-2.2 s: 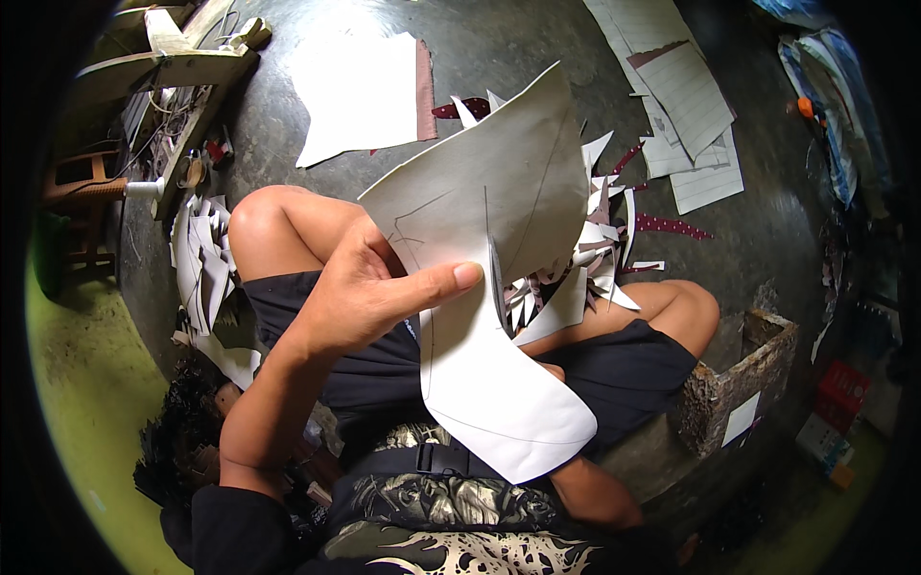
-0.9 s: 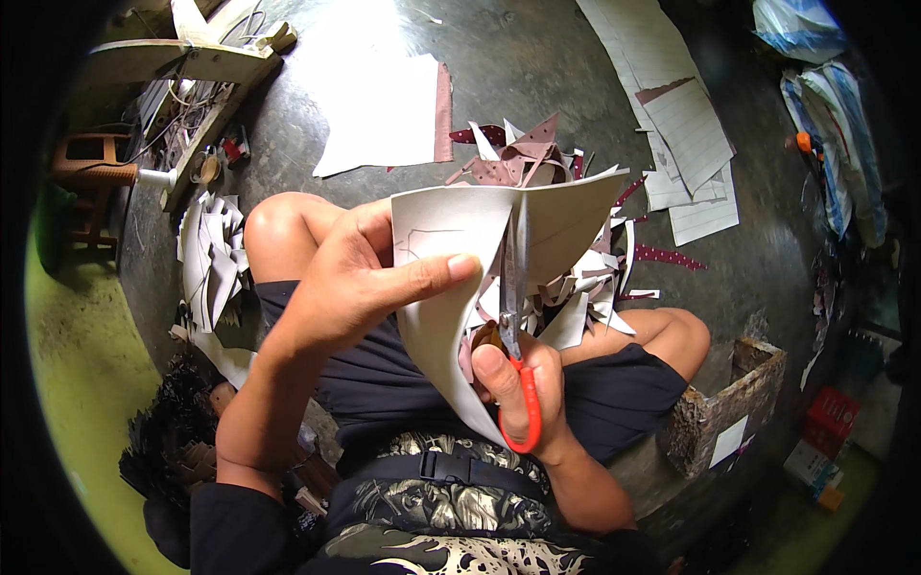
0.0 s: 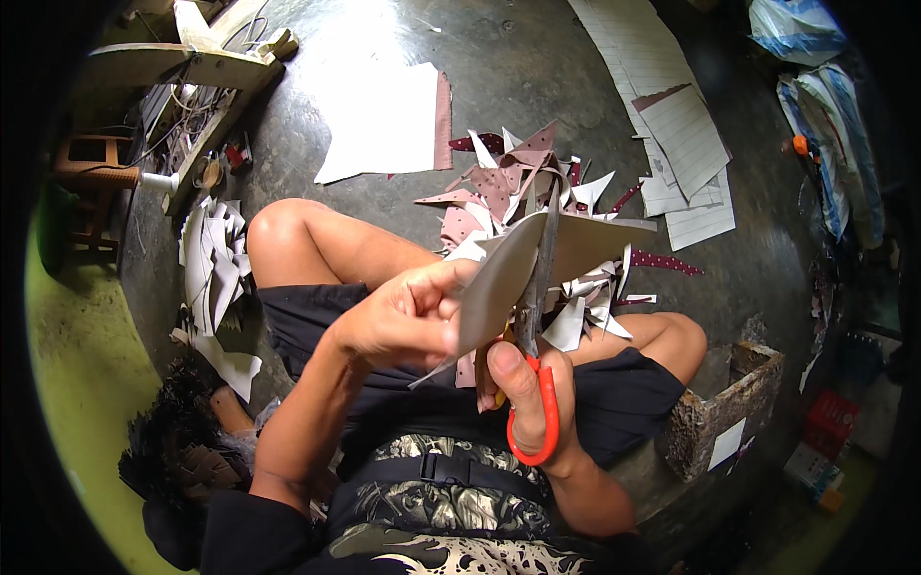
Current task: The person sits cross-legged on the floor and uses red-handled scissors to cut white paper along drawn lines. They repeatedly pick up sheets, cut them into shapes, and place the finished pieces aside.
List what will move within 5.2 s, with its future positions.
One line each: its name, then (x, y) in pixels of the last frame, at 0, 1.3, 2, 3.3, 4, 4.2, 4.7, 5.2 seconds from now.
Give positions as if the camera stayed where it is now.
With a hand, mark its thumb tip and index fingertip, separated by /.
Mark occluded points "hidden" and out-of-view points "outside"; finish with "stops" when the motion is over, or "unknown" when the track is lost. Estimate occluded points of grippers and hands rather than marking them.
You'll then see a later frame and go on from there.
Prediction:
red-handled scissors: (527, 342) (518, 342) (519, 277) (505, 366) (508, 366) (513, 372) (516, 382) (525, 408)
white paper pattern piece: (497, 280) (464, 206) (452, 173) (462, 239) (470, 246) (473, 253) (465, 225) (475, 242)
left hand: (446, 320)/(497, 288) (489, 247)/(488, 218) (480, 221)/(470, 176) (476, 277)/(482, 228) (486, 303)/(490, 264) (491, 310)/(496, 266) (486, 287)/(486, 256) (495, 310)/(498, 267)
right hand: (496, 351)/(480, 365) (476, 358)/(489, 349) (485, 276)/(476, 301) (472, 387)/(493, 390) (478, 380)/(484, 367) (481, 379)/(485, 375) (479, 381)/(490, 372) (485, 392)/(491, 375)

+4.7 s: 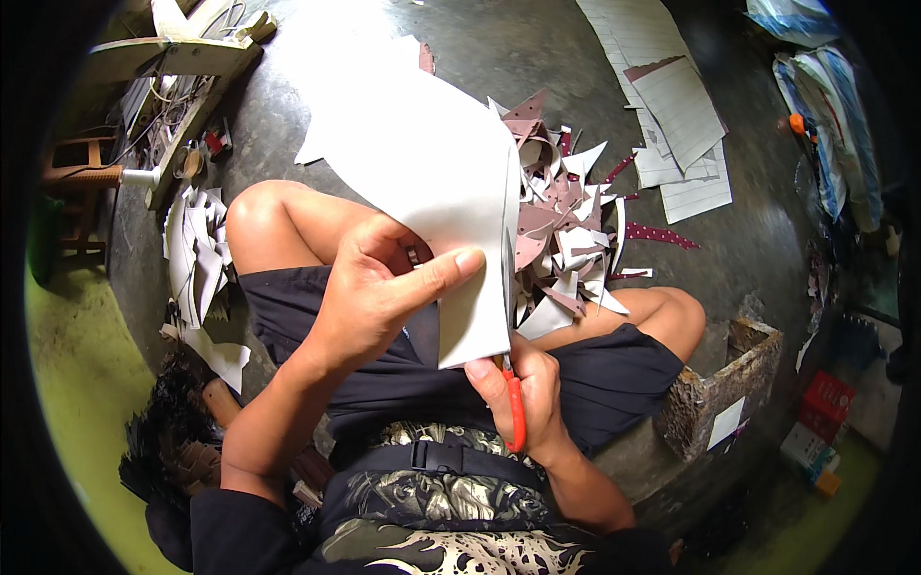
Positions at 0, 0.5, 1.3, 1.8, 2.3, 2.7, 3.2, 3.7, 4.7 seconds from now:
red-handled scissors: (508, 362) (518, 390) (553, 338) (582, 357) (545, 365) (541, 368) (547, 367) (550, 366) (584, 337)
white paper pattern piece: (446, 194) (456, 212) (500, 244) (531, 234) (508, 228) (507, 228) (520, 266) (529, 309) (510, 331)
left hand: (470, 261)/(471, 227) (480, 286)/(483, 239) (545, 285)/(539, 240) (563, 278)/(563, 245) (529, 299)/(529, 264) (529, 278)/(524, 248) (541, 302)/(540, 257) (544, 291)/(549, 219) (539, 306)/(543, 232)
right hand: (468, 363)/(480, 353) (474, 374)/(482, 356) (522, 355)/(512, 340) (559, 362)/(552, 384) (516, 380)/(534, 397) (512, 384)/(531, 406) (516, 374)/(521, 392) (522, 370)/(518, 360) (562, 342)/(540, 361)

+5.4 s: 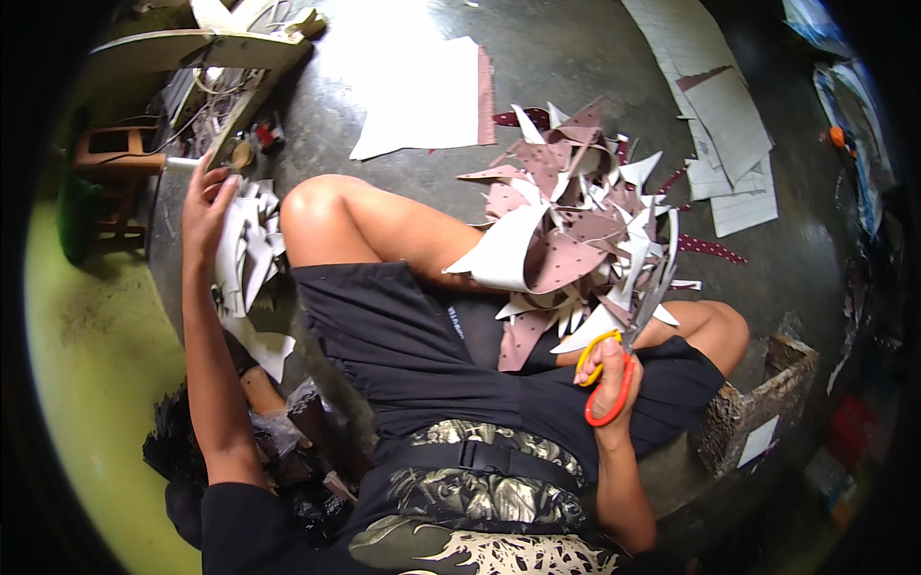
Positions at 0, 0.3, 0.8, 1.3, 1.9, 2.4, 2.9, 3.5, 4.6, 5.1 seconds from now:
red-handled scissors: (629, 336) (626, 337) (633, 320) (673, 275) (561, 345) (570, 342) (569, 352) (571, 351) (584, 336) (577, 354)
curved white paper piece: (511, 252) (549, 245) (557, 279) (542, 282) (539, 180) (563, 202) (561, 202) (559, 224) (561, 257) (541, 223)
left hand: (242, 183)/(223, 159) (504, 271)/(522, 260) (517, 314)/(539, 270) (517, 304)/(534, 277) (541, 206)/(539, 182) (568, 240)/(565, 214) (557, 239)/(555, 218) (563, 267)/(563, 229) (573, 285)/(573, 254) (552, 264)/(551, 235)
right hand: (612, 339)/(597, 363) (606, 341)/(592, 356) (625, 334)/(583, 341) (611, 302)/(618, 298) (539, 366)/(547, 372) (541, 359)/(556, 374) (540, 367)/(551, 384) (542, 358)/(543, 373) (558, 343)/(561, 364) (551, 369)/(561, 384)

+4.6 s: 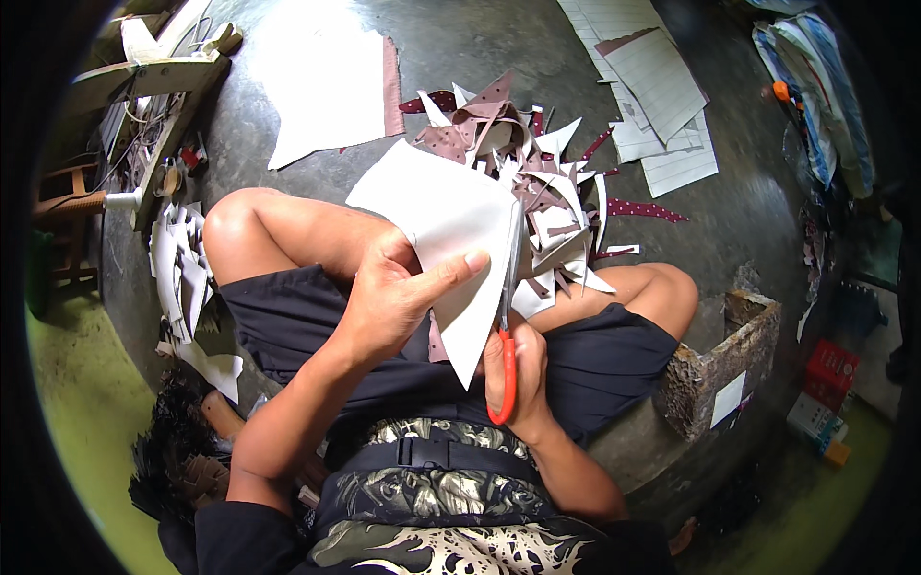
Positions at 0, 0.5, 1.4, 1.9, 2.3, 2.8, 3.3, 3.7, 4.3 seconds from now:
red-handled scissors: (505, 316) (501, 337) (492, 343) (498, 346) (497, 340) (495, 342) (505, 359) (506, 394) (508, 359)
curved white paper piece: (453, 237) (426, 205) (448, 199) (455, 220) (462, 219) (447, 232) (455, 253) (454, 267) (471, 295)
left hand: (476, 265)/(476, 233) (446, 246)/(448, 217) (456, 264)/(458, 227) (466, 290)/(472, 249) (464, 258)/(469, 216) (454, 250)/(458, 208) (467, 273)/(469, 228) (455, 245)/(457, 216) (478, 259)/(476, 243)
right hand: (476, 327)/(487, 348) (473, 355)/(491, 368) (459, 364)/(485, 374) (463, 357)/(472, 360) (460, 352)/(472, 349) (460, 360)/(473, 355) (467, 361)/(475, 341) (464, 376)/(474, 368) (471, 352)/(472, 340)

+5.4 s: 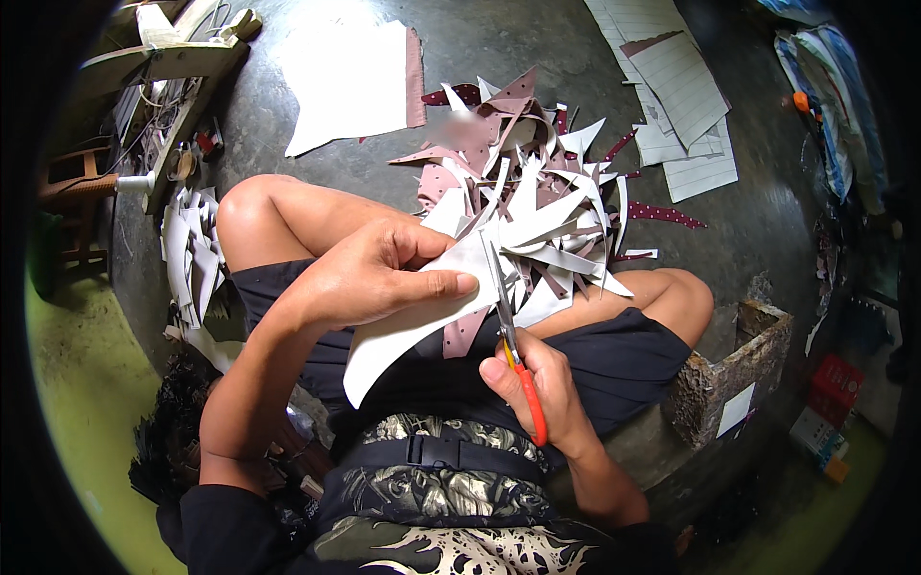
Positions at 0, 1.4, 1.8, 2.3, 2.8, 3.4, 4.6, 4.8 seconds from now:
red-handled scissors: (508, 333) (542, 312) (540, 309) (539, 310) (539, 310) (541, 305) (664, 187) (655, 162)
curved white paper piece: (424, 309) (139, 264) hidden hidden hidden hidden hidden hidden
white sheet with pink edge: (354, 83) (354, 83) (354, 83) (365, 82) (361, 80) (345, 87) (442, 271) (448, 249)
left hand: (470, 281)/(470, 293) (125, 223)/(135, 206) (240, 134)/(224, 123) (332, 113)/(311, 108) (345, 112)/(324, 108) (304, 100)/(322, 79) (283, 184)/(397, 202) (290, 284)/(400, 224)
right hand: (481, 366)/(511, 372) (524, 319)/(514, 337) (522, 317)/(516, 337) (517, 321)/(513, 337) (514, 322)/(513, 337) (501, 319)/(505, 318) (585, 257)/(613, 227) (597, 228)/(617, 201)

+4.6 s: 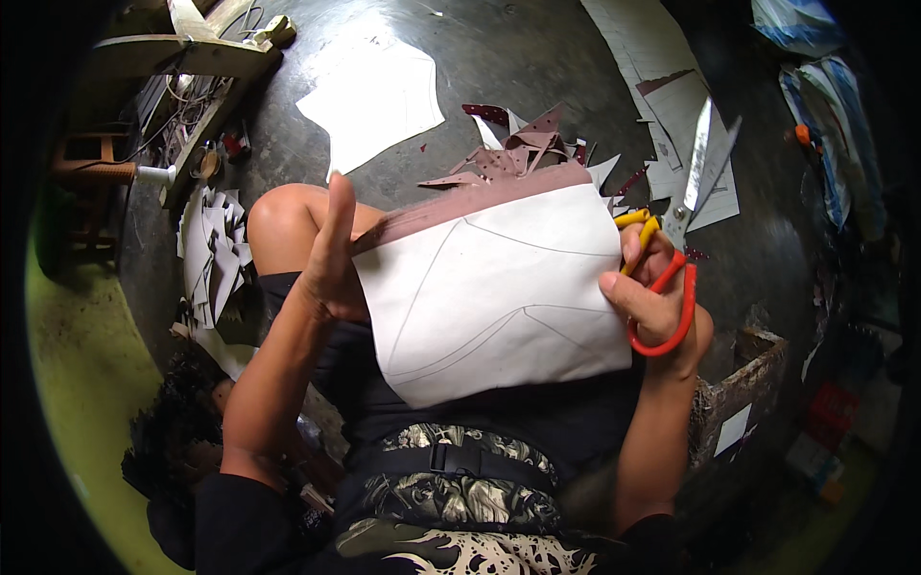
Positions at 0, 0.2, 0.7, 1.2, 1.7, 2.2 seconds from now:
red-handled scissors: (676, 223) (670, 201) (713, 234) (529, 354) (526, 323) (530, 342)
white sheet with pink edge: (489, 287) (497, 268) (470, 270) (478, 173) (485, 190) (481, 195)
left hand: (328, 195)/(432, 223) (340, 290)/(437, 243) (469, 320)/(486, 253) (489, 218)/(495, 204) (498, 226)/(504, 224) (497, 235)/(506, 229)
right hand: (606, 282)/(630, 257) (618, 257)/(636, 234) (679, 217)/(696, 217) (506, 371)/(504, 371) (496, 340)/(508, 352) (494, 354)/(507, 364)

